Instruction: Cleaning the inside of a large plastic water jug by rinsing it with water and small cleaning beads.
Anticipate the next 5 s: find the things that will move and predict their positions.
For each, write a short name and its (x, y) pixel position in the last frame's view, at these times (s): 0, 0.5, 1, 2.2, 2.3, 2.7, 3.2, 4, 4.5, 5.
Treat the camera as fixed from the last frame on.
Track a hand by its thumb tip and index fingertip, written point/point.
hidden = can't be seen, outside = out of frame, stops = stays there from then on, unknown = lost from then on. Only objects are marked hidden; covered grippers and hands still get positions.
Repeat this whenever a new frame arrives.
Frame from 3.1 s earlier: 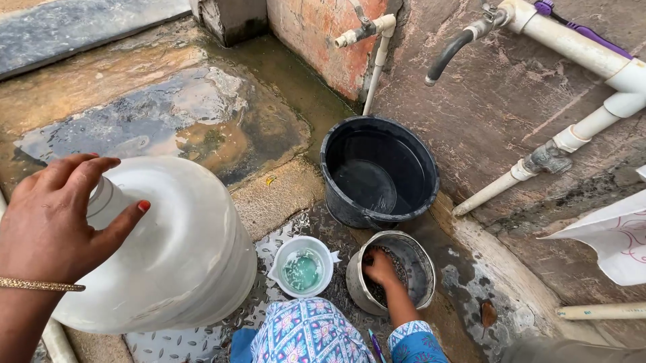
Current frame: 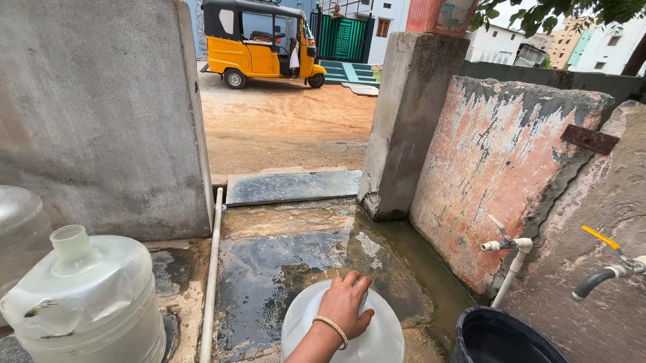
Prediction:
large translucent water jug with a blue and white tap: (348, 335) (351, 341) (347, 343) (351, 349) stops
handful of small dark cleaning beads: hidden hidden outside (377, 278) (367, 282) hidden hidden hidden hidden hidden
left hand: (369, 316)/(367, 282) (373, 313)/(367, 285) (365, 297)/(371, 285) (356, 255)/(378, 269) (353, 255)/(375, 268) (350, 257)/(368, 271) (339, 259)/(352, 273) (348, 256)/(360, 278) stops

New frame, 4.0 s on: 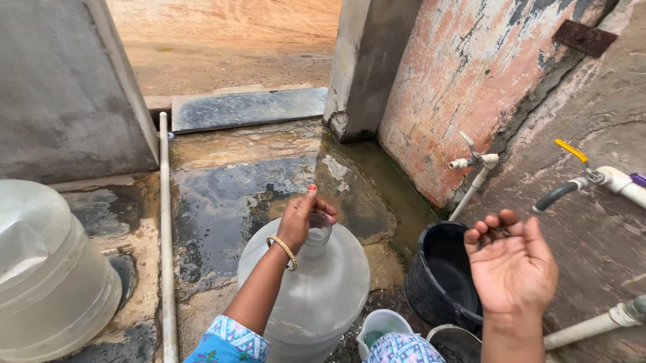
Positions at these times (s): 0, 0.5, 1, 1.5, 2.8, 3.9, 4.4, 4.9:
handful of small dark cleaning beads: hidden hidden hidden hidden (459, 353) outside (479, 362) (381, 216)
left hand: (310, 188)/(324, 210) (308, 189)/(323, 211) (304, 190)/(318, 211) (302, 188)/(317, 208) (314, 191)/(325, 209) (323, 193)/(333, 211) (320, 190)/(332, 207) (316, 187)/(340, 209)
right hand: (524, 223)/(499, 219) outside/(459, 359) outside/(443, 356) outside (467, 343)/(455, 341) (473, 346)/(475, 348) (471, 336)/(470, 338) (370, 224)/(363, 222)

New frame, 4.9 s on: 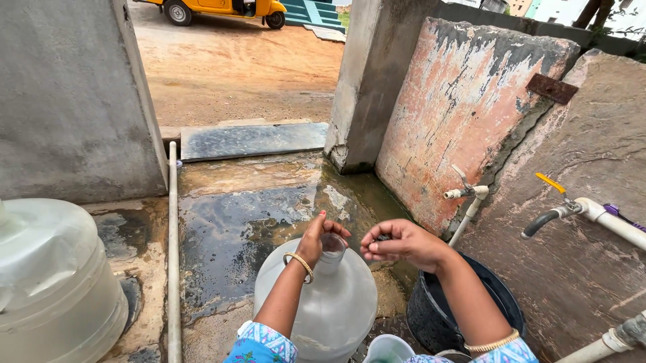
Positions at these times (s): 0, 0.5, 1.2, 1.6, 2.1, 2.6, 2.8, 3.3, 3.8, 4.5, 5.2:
large translucent water jug with a blue and white tap: (319, 305) (319, 305) (319, 305) (319, 305) (319, 305) (314, 313) (314, 313) (312, 309) (306, 307) (323, 243) (321, 236)
left hand: (321, 211)/(343, 233) (312, 206)/(333, 214) (314, 202)/(335, 220) (308, 202)/(335, 213) (306, 206)/(339, 220) (345, 266)/(330, 238) (341, 266)/(326, 241) (337, 263)/(325, 240) (336, 258)/(322, 237) (205, 196)/(194, 191) (178, 202)/(183, 203)
right hand: (373, 247)/(366, 244) (327, 242)/(324, 237) (323, 236)/(324, 233) (323, 215)/(321, 225) (338, 215)/(328, 216) (393, 310)/(404, 306) outside/(389, 357) outside outside/(379, 360) (441, 237)/(411, 250) (429, 211)/(419, 225)

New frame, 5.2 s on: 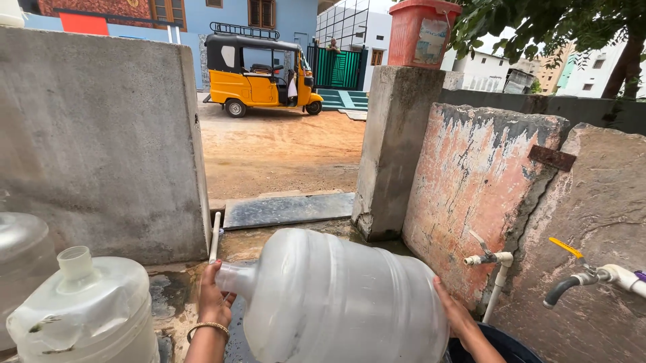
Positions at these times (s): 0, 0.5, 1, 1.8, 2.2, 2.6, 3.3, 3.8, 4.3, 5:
large translucent water jug with a blue and white tap: (338, 300) (338, 322) (331, 341) (336, 341) (352, 309) (317, 339) (331, 339) (347, 318) (333, 323) (318, 329)
left hand: (216, 262)/(221, 264) (231, 280)/(230, 286) (231, 295)/(221, 303) (233, 296)/(229, 314) (230, 275)/(240, 278) (221, 294)/(217, 310) (231, 295)/(227, 316) (226, 288)/(228, 297) (227, 284)/(228, 297) (212, 277)/(213, 293)
right hand: (443, 279)/(438, 294) (433, 314)/(443, 343) (427, 331)/(443, 360) (421, 335)/(442, 358) (476, 299)/(449, 321) (430, 323)/(424, 341) (435, 326)/(434, 349) (456, 298)/(437, 302) (467, 311)/(448, 333) (434, 331)/(435, 362)

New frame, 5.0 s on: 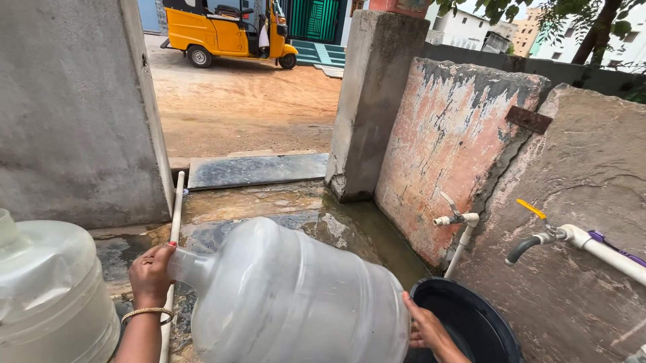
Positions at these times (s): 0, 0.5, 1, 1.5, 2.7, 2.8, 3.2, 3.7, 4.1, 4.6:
large translucent water jug with a blue and white tap: (295, 298) (301, 303) (314, 273) (301, 294) (313, 298) (310, 300) (306, 261) (301, 260) (294, 333) (318, 269)
left hand: (178, 247)/(181, 262) (179, 238)/(182, 241) (144, 240)/(158, 233) (180, 244)/(176, 248) (187, 247)/(184, 252) (184, 250)/(177, 258) (157, 230)/(160, 228) (127, 246)/(143, 227) (183, 245)/(181, 246) (151, 239)/(165, 237)
right hand: (410, 298)/(408, 325) (420, 290)/(401, 309) (469, 274)/(429, 287) (418, 294)/(408, 317) (438, 290)/(420, 292) (433, 289)/(414, 298) (452, 282)/(409, 289) (453, 284)/(406, 295) (408, 304)/(388, 324) (450, 269)/(412, 269)

